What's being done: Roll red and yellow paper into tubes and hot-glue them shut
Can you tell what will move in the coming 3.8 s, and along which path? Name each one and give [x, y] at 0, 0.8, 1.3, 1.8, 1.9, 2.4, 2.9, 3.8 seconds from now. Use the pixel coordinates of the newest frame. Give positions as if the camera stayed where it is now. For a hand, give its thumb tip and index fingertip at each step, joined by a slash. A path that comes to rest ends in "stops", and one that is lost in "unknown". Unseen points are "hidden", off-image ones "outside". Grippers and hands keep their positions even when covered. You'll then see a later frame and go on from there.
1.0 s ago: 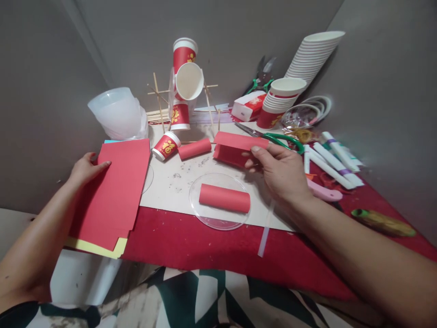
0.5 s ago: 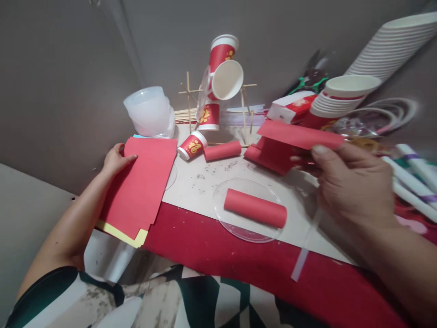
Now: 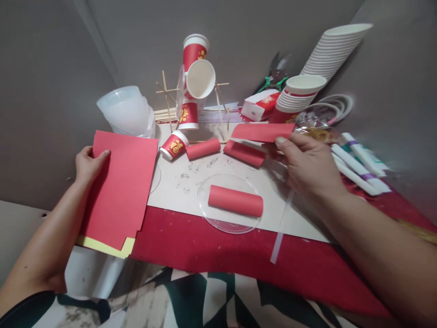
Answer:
small curled red paper piece: [259, 137] [253, 145] [244, 147] [232, 151] stops
stack of colored paper with red top sheet: [119, 190] [107, 197] [90, 192] [77, 191] [76, 191] [71, 196] [60, 201] [59, 205]
left hand: [107, 153]/[101, 152] [69, 143]/[90, 151] [85, 142]/[85, 160] [82, 147]/[83, 163] [82, 147]/[83, 163] [79, 148]/[82, 165] [70, 149]/[82, 163] [68, 145]/[83, 162]
right hand: [273, 140]/[266, 139] [264, 150]/[262, 155] unknown

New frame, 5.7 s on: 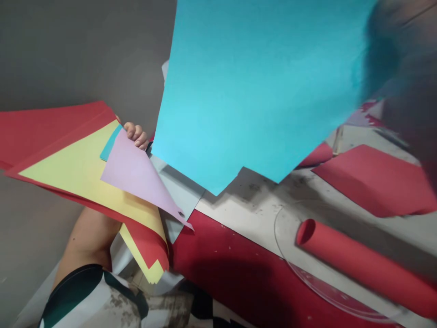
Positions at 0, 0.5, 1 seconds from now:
stack of colored paper with red top sheet: [99, 180] [107, 179] [115, 177]

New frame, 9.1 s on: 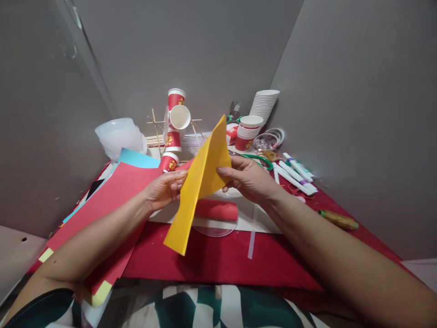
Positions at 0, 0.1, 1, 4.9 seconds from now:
folded yellow paper sheet: [201, 180] [202, 202] [194, 180] hidden
right hand: [218, 171]/[213, 164] [216, 174]/[212, 168] [244, 143]/[249, 136] unknown

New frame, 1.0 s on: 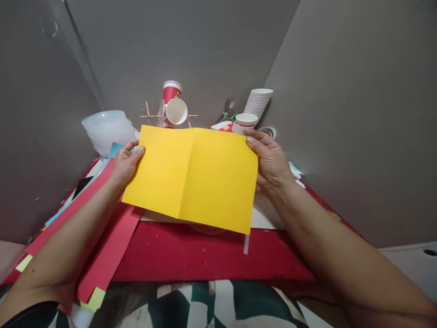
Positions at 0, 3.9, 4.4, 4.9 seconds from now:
folded yellow paper sheet: [191, 178] hidden [280, 163] [278, 161]
red paper tube: hidden [205, 203] [210, 169] [219, 165]
left hand: [146, 147]/[141, 143] [211, 221]/[205, 185] [207, 173]/[206, 159] [240, 140]/[236, 134]

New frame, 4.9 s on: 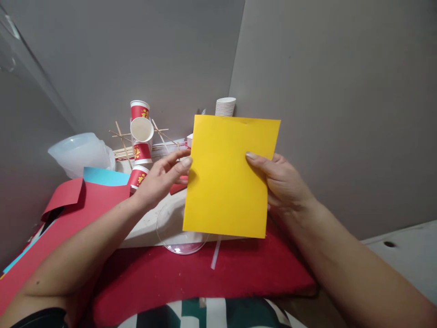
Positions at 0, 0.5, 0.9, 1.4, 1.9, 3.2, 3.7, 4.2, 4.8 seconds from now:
folded yellow paper sheet: [230, 177] [202, 182] [210, 215] [204, 178] [195, 181] [158, 144] [173, 157] [179, 161] [162, 150]
scissors with green and orange handles: [204, 159] [204, 159] [204, 159] [204, 159] [204, 159] [204, 159] hidden hidden [239, 142]
left hand: [191, 161]/[194, 152] [181, 175]/[185, 157] [185, 198]/[195, 182] [168, 173]/[170, 173] [166, 175]/[166, 173] [167, 176]/[165, 175] [169, 182]/[169, 184] [172, 188]/[171, 188] [157, 178]/[157, 176]

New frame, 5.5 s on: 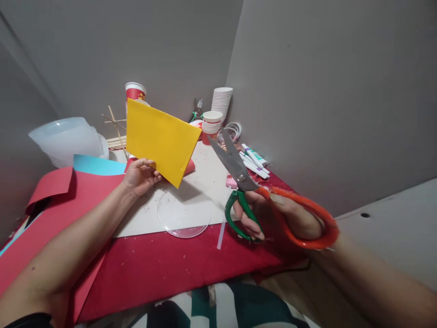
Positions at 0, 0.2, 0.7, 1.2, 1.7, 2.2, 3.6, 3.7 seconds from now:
scissors with green and orange handles: [247, 185] [244, 184] [245, 184] [248, 188] [246, 192] [235, 202] [227, 197] [226, 196]
left hand: [152, 165]/[151, 163] [153, 165]/[153, 163] [154, 166]/[155, 163] [155, 166]/[158, 163] [156, 166]/[156, 163] [149, 151]/[151, 150] [150, 149]/[151, 146] [153, 150]/[152, 147]
right hand: [263, 192]/[240, 219] [259, 190]/[242, 218] [254, 191]/[239, 219] [259, 195]/[246, 223] [255, 194]/[246, 228] [239, 205]/[233, 235] [241, 197]/[221, 232] [241, 197]/[223, 233]

